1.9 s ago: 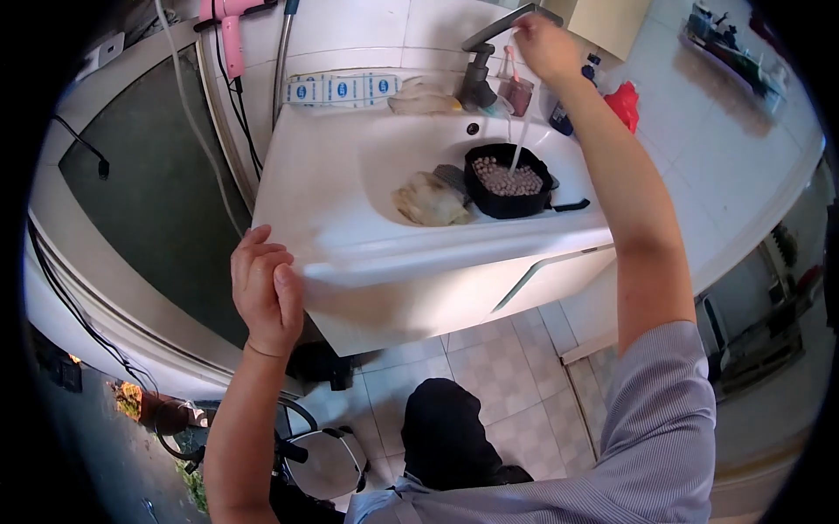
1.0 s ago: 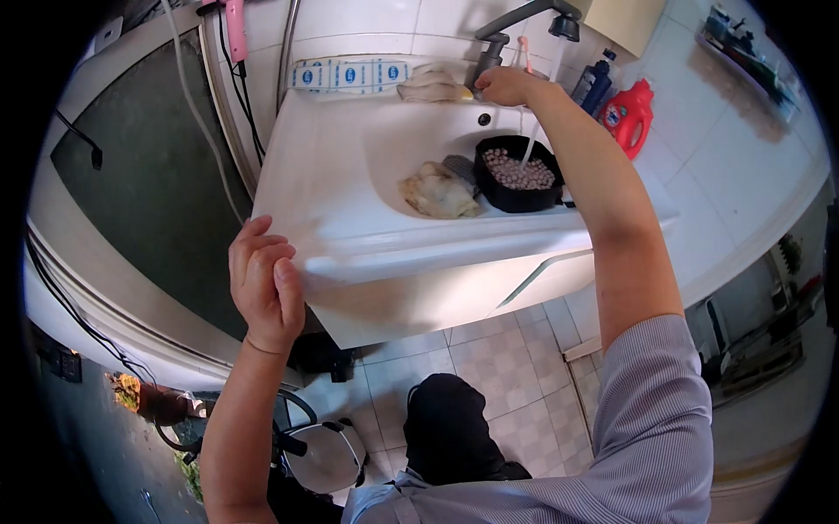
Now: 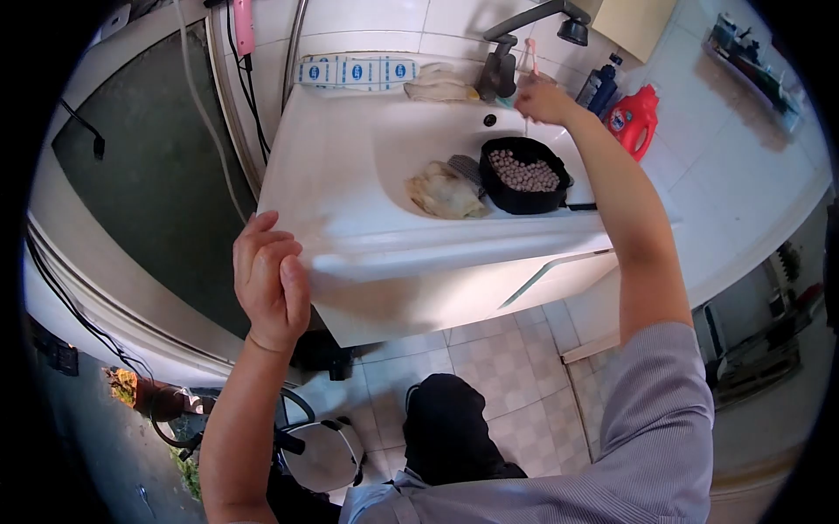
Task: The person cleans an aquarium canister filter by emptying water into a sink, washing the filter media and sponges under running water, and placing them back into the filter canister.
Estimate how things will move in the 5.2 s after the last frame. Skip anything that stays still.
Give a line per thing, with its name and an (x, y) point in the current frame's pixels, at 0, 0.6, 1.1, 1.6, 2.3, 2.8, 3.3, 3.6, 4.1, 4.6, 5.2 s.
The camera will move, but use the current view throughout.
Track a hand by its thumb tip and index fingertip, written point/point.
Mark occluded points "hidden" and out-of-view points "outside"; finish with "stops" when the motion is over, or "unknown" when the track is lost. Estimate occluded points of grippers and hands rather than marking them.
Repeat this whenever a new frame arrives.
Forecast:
black filter basket of ceramic balls: (524, 174) (519, 172) (524, 163) (546, 122) (539, 140) (456, 170) (269, 487) (295, 468) (306, 448) (302, 419) (304, 428)
left hand: (289, 256)/(294, 248) (290, 254)/(292, 250) (289, 255)/(295, 253) (292, 256)/(294, 251) (293, 264)/(292, 260) (231, 418)/(235, 346) (231, 516)/(240, 487) (269, 482)/(270, 468) (270, 452)/(273, 439) (291, 457)/(274, 444) (299, 460)/(276, 441)
right hand: (523, 107)/(525, 102) (545, 182)/(551, 187) (564, 155)/(570, 165) (591, 117)/(596, 130) (584, 139)/(585, 154) (567, 132)/(559, 154) (315, 448)/(322, 435) (335, 447)/(347, 442) (335, 427)/(337, 419) (339, 412)/(339, 403) (336, 411)/(343, 399)

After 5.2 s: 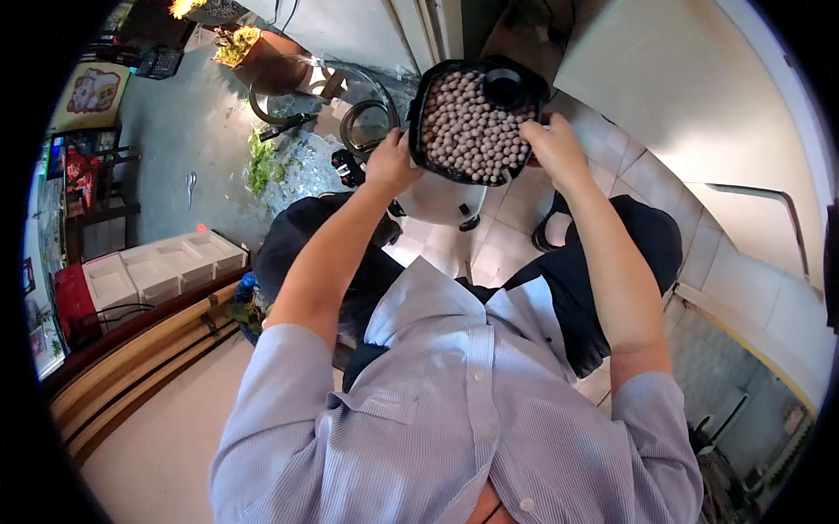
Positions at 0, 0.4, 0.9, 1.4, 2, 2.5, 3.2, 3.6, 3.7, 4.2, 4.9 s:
black filter basket of ceramic balls: (476, 121) (504, 107) (462, 160) (446, 166) (446, 168) (447, 171) (448, 174) (439, 172) (439, 172) (431, 160) (381, 109)
left hand: (420, 167)/(409, 132) (402, 132)/(391, 136) (407, 135)/(411, 149) (402, 158)/(395, 162) (407, 161)/(388, 152) (433, 153)/(423, 153) (451, 158)/(446, 160) (444, 155)/(437, 158) (443, 156)/(436, 160) (423, 139)/(420, 148) (331, 79)/(345, 83)
right hand: (527, 127)/(536, 124) (547, 129)/(549, 135) (504, 163)/(509, 169) (488, 160)/(496, 163) (483, 162)/(495, 163) (477, 167)/(488, 166) (471, 162)/(490, 175) (464, 163)/(484, 178) (464, 166)/(484, 180) (513, 135)/(520, 123) (528, 111)/(531, 101)

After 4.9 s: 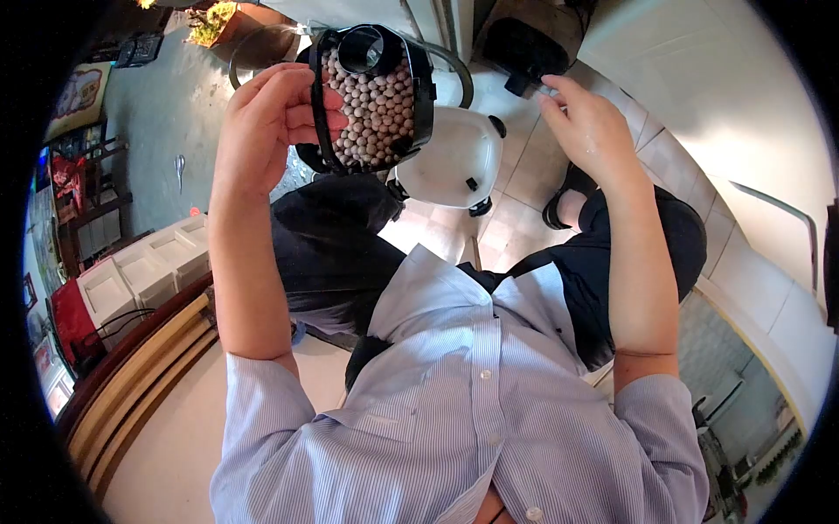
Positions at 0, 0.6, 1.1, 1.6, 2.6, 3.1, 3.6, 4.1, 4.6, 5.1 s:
black filter basket of ceramic balls: (366, 102) (439, 155) (455, 160) stops
left hand: (300, 73)/(319, 73) (418, 124)/(424, 131) (446, 144)/(445, 149) (450, 150)/(446, 154) (455, 146)/(448, 149) (447, 149)/(440, 143) (427, 157)/(425, 154) (439, 170)/(430, 160) (450, 183)/(446, 172) (467, 154)/(460, 150)
right hand: (548, 99)/(552, 84) (547, 97)/(550, 82) (547, 98)/(552, 81) (554, 109)/(560, 102) (542, 129)/(546, 111) (535, 138)/(537, 118) (530, 147)/(530, 128) (534, 150)/(534, 131) (554, 166)/(554, 146) (673, 212)/(673, 172)

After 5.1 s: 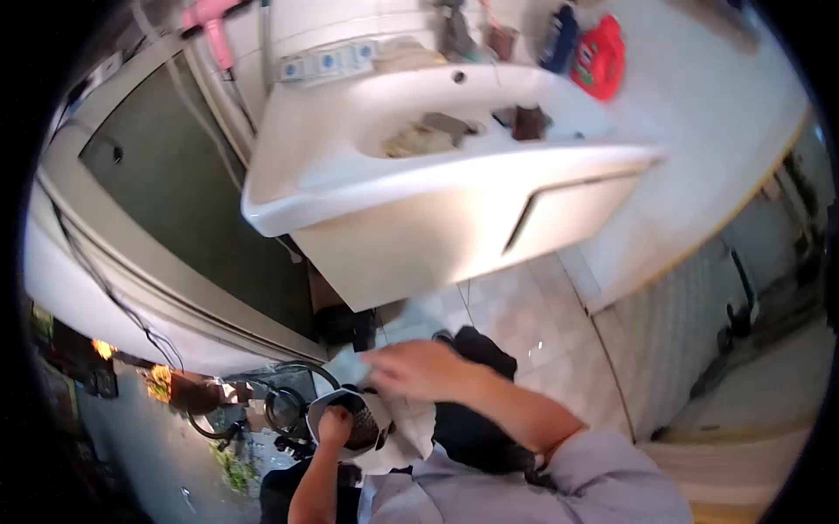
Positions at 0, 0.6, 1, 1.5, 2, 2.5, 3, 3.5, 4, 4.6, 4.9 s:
black filter basket of black media: hidden (547, 491) (547, 491) (547, 487) (574, 443) (609, 340) (343, 410) (330, 434) (338, 426) stops
left hand: (349, 414)/(346, 414) (337, 423)/(338, 422) (347, 430)/(346, 432) (349, 426)/(348, 425) (361, 433)/(358, 430) (352, 446)/(351, 444) (283, 453)/(308, 441) (316, 451)/(315, 457) (321, 440)/(317, 448) (319, 436)/(316, 442) (316, 438)/(314, 438)
right hand: (387, 374)/(377, 355) (558, 460)/(559, 462) (554, 462)/(550, 464) (536, 502)/(532, 503) (557, 466)/(562, 468) (629, 370)/(624, 367) (398, 407)/(405, 405) (360, 430)/(368, 422) (368, 423)/(374, 416) (373, 423)/(378, 420) (370, 432)/(377, 425)

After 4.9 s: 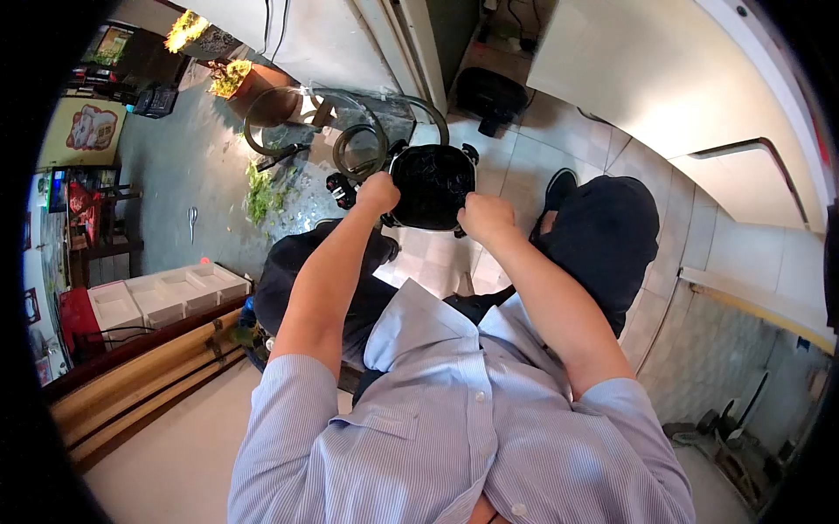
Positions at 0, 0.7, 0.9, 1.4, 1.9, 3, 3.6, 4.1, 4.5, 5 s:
left hand: (390, 189)/(386, 189) (391, 186)/(388, 190) (394, 185)/(392, 191) (419, 192)/(416, 190) (435, 207)/(436, 189) (438, 216)/(434, 203) (426, 208)/(426, 203) (433, 177)/(440, 179) (431, 183)/(438, 178) (423, 187)/(426, 182)
right hand: (465, 213)/(474, 210) (525, 169)/(529, 165) (525, 165)/(531, 164) (532, 171)/(535, 169) (530, 171)/(535, 166) (516, 170)/(519, 160) stops

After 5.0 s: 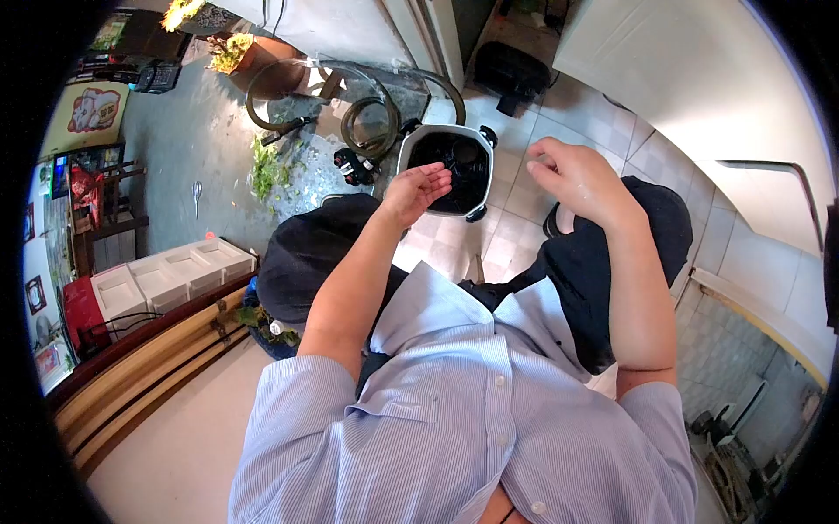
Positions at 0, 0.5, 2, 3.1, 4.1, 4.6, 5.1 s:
left hand: (437, 171)/(440, 164) (476, 132)/(468, 144) unknown
right hand: (537, 167)/(541, 158) (604, 187)/(593, 163) unknown

